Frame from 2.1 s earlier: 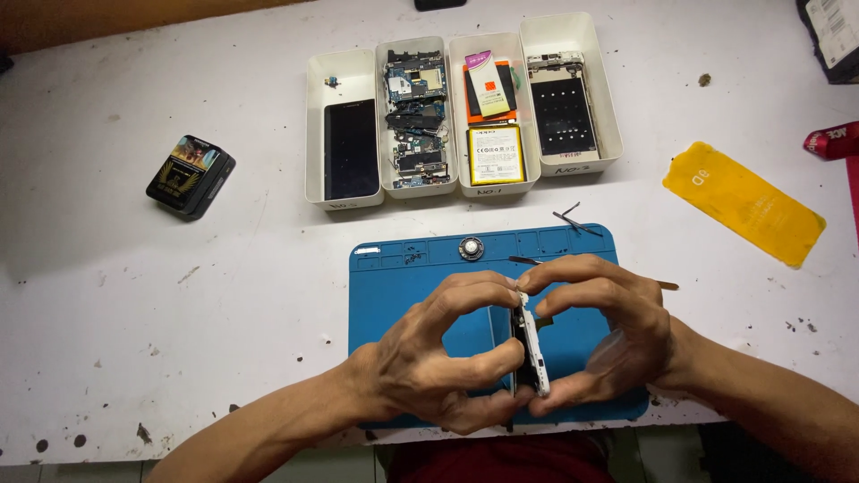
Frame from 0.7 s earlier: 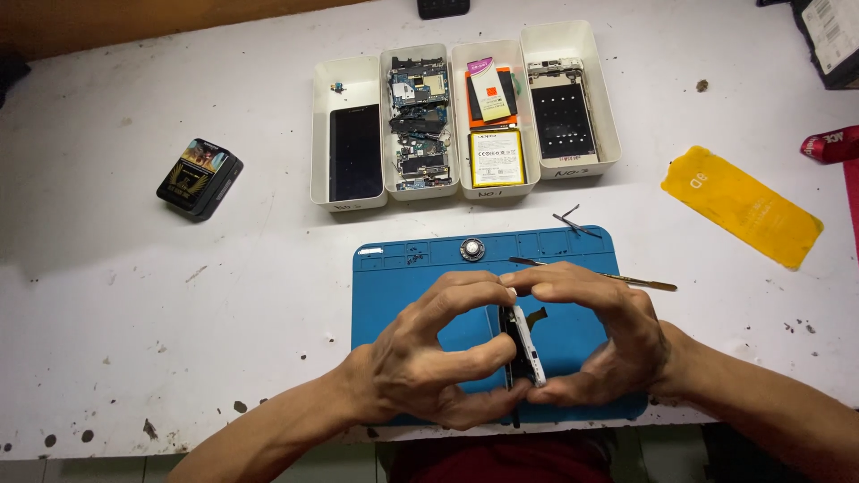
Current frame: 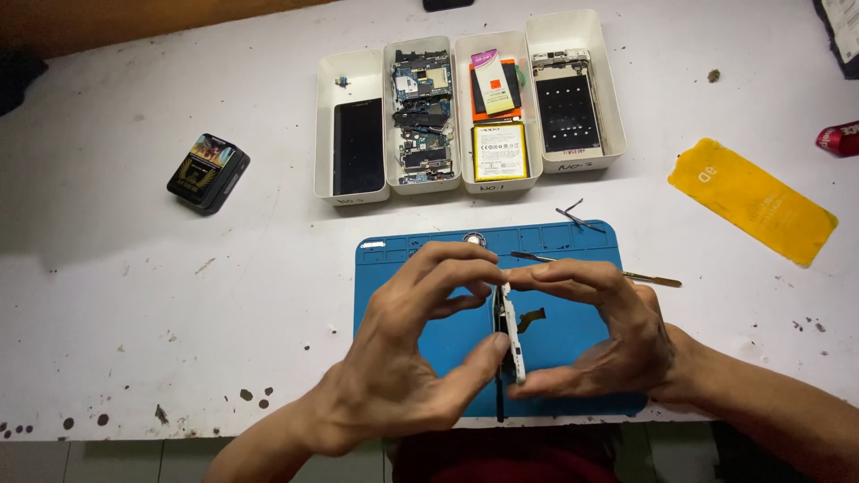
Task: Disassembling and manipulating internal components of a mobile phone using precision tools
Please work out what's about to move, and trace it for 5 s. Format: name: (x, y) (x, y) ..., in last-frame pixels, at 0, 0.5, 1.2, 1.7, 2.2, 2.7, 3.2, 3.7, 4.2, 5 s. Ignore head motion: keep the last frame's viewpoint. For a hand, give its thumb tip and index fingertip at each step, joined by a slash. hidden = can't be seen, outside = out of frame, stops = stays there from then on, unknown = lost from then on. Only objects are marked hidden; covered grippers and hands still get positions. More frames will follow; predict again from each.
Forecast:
white partly disassembled phone: (509, 335) (503, 335) (511, 330) (509, 333) (495, 329) (510, 312) (509, 332) (503, 339) (488, 352) (489, 345)
long brass pry tool: (596, 270) (596, 270) (596, 270) (596, 270) (596, 270) (596, 270) (596, 270) (596, 270) (596, 274) (596, 223)
thin black plastic stick: (499, 398) (495, 403) (498, 403) (500, 404) (494, 401) (501, 393) (505, 398) (439, 385) stops
left hand: (505, 342)/(511, 278) (503, 314)/(499, 309) (462, 302)/(483, 326) (465, 301)/(477, 339) (470, 305)/(475, 317) (470, 319)/(462, 305) (465, 299)/(455, 304) (454, 288)/(456, 298) (456, 288)/(459, 291) (456, 281)/(456, 291)
right hand: (513, 396)/(541, 270) (503, 386)/(537, 273) (503, 385)/(539, 270) (500, 380)/(542, 265) (493, 380)/(506, 269) (477, 344)/(500, 260) (472, 337)/(497, 266) (557, 299)/(540, 252) (597, 282)/(584, 267) (535, 234)/(521, 241)

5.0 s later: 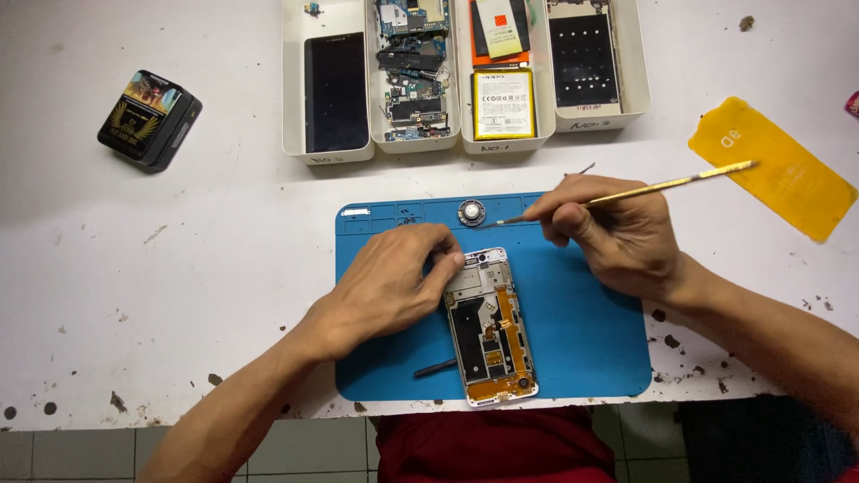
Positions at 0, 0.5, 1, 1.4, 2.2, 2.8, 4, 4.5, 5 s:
long brass pry tool: (625, 195) (575, 168) (581, 178) (583, 181) (586, 207) (581, 259) (591, 220) (589, 238) (576, 264)
left hand: (454, 255)/(453, 266) (468, 267)/(454, 260) (470, 261)/(476, 247) (471, 262)/(478, 246) (469, 265)/(474, 250) stops
right hand: (552, 206)/(532, 213) (517, 221)/(507, 209) (509, 236)/(519, 220) (510, 235)/(517, 221) (509, 247)/(517, 240) (507, 256)/(508, 263) (508, 249)/(516, 245) (506, 254)/(512, 255) (508, 261)/(507, 264)

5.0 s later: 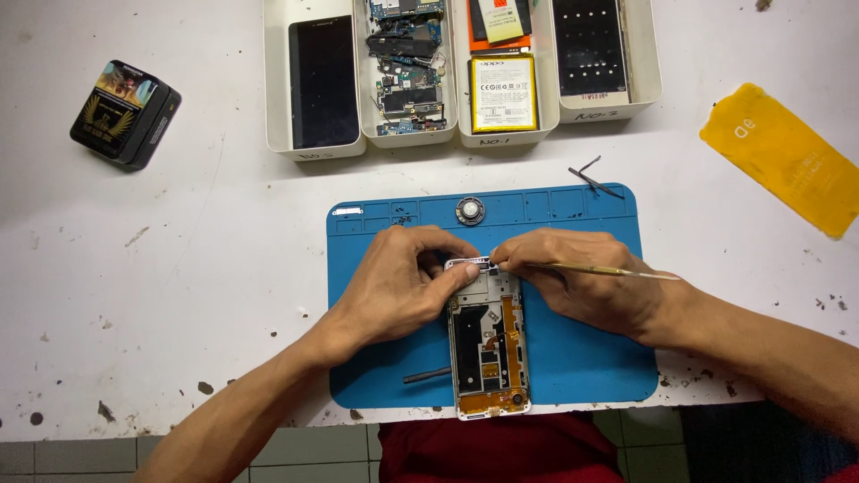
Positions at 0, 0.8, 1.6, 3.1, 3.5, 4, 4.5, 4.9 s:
long brass pry tool: (584, 268) (598, 207) (577, 232) (554, 233) (567, 209) stops
right hand: (511, 264)/(510, 269) (514, 253)/(521, 243) (513, 257)/(506, 249) (508, 259)/(494, 250) (506, 247)/(494, 242) (504, 251)/(491, 247) stops

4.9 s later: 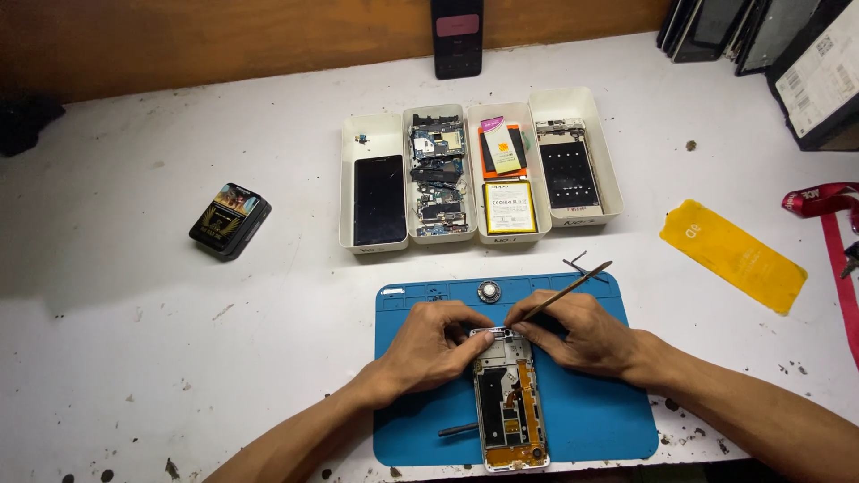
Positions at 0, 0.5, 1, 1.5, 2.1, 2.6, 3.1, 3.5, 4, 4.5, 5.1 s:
long brass pry tool: (561, 294) (563, 294) (568, 299) (568, 296) (569, 298) (569, 299) (568, 295) (557, 291) (558, 301) (577, 287) (572, 278)
right hand: (518, 323)/(504, 320) (517, 323)/(505, 320) (521, 321)/(507, 320) (522, 328)/(510, 319) (523, 328)/(511, 320) (523, 319)/(508, 318) (525, 316)/(511, 317) (517, 314)/(507, 318) (516, 317)/(508, 320) (524, 308)/(513, 313) (523, 304)/(510, 311)

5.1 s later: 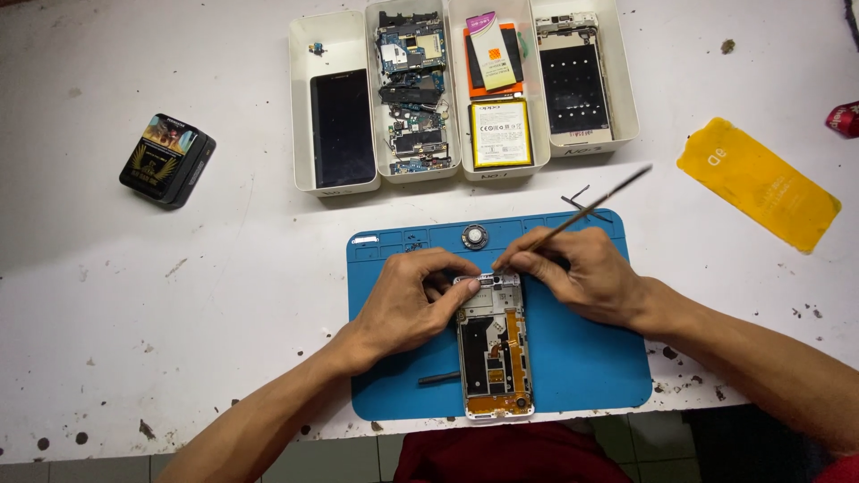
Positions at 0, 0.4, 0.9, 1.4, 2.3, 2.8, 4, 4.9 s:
white partly disassembled phone: (494, 346) (492, 341) (490, 338) (489, 337) (493, 336) (494, 329) (557, 323) (532, 301)
long brass pry tool: (573, 220) (587, 180) (541, 203) (518, 235) (523, 229) stops
thin black plastic stick: (439, 378) (439, 378) (439, 378) (439, 378) (439, 378) (438, 365) (644, 372) (542, 396)
left hand: (473, 282)/(480, 269) (474, 278)/(479, 269) (470, 276)/(475, 268) (470, 278)/(474, 268) (473, 285)/(470, 270) (441, 270)/(455, 249) (480, 252)/(499, 226) (534, 302)/(524, 214)
right hand: (514, 251)/(499, 258) (532, 236)/(522, 234) (546, 259)/(538, 237) (550, 252)/(535, 231) (538, 287)/(533, 255) (528, 302)/(515, 273) (592, 309)/(505, 258) (531, 326)/(526, 237)

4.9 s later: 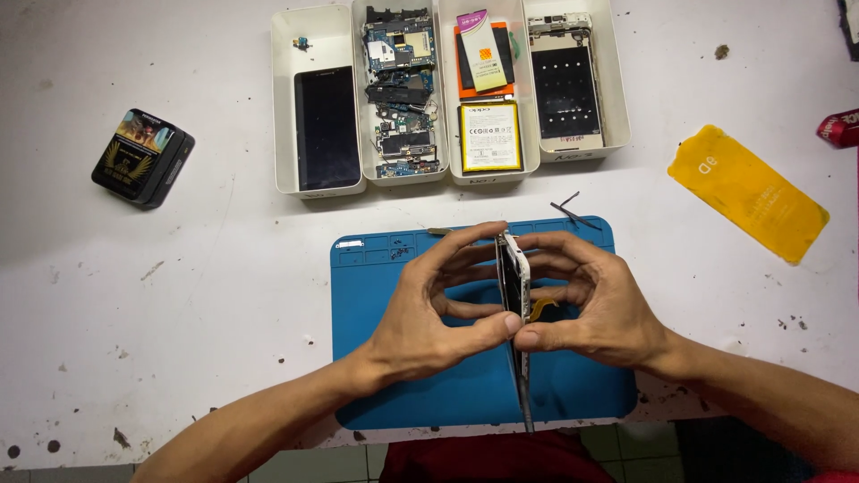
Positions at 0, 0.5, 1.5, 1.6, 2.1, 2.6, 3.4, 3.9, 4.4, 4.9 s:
white partly disassembled phone: (517, 315) (499, 322) (502, 297) (501, 297) (512, 313) (514, 316) (507, 318) (501, 313) (482, 319) (456, 316)
long brass pry tool: (503, 233) (503, 233) (503, 233) (503, 233) (503, 233) (503, 233) (503, 233) (513, 239) (536, 240) (517, 258)
thin black plastic stick: (526, 408) (491, 413) (440, 326) (443, 322) hidden hidden hidden hidden hidden hidden
left hand: (517, 320)/(509, 227) (494, 323)/(506, 232) (463, 286)/(475, 263) (461, 281)/(481, 274) (536, 344)/(509, 264) (528, 363)/(522, 267) (516, 351)/(534, 274) (508, 338)/(523, 267) (509, 329)/(519, 282) (480, 328)/(491, 278)
right hand: (516, 340)/(513, 248) (508, 353)/(512, 251) (538, 294)/(550, 253) (542, 296)/(549, 253) (539, 317)/(541, 255) (533, 322)/(532, 265) (569, 261)/(568, 193) (584, 259)/(574, 245) (626, 249)/(619, 243) (580, 305)/(566, 297)

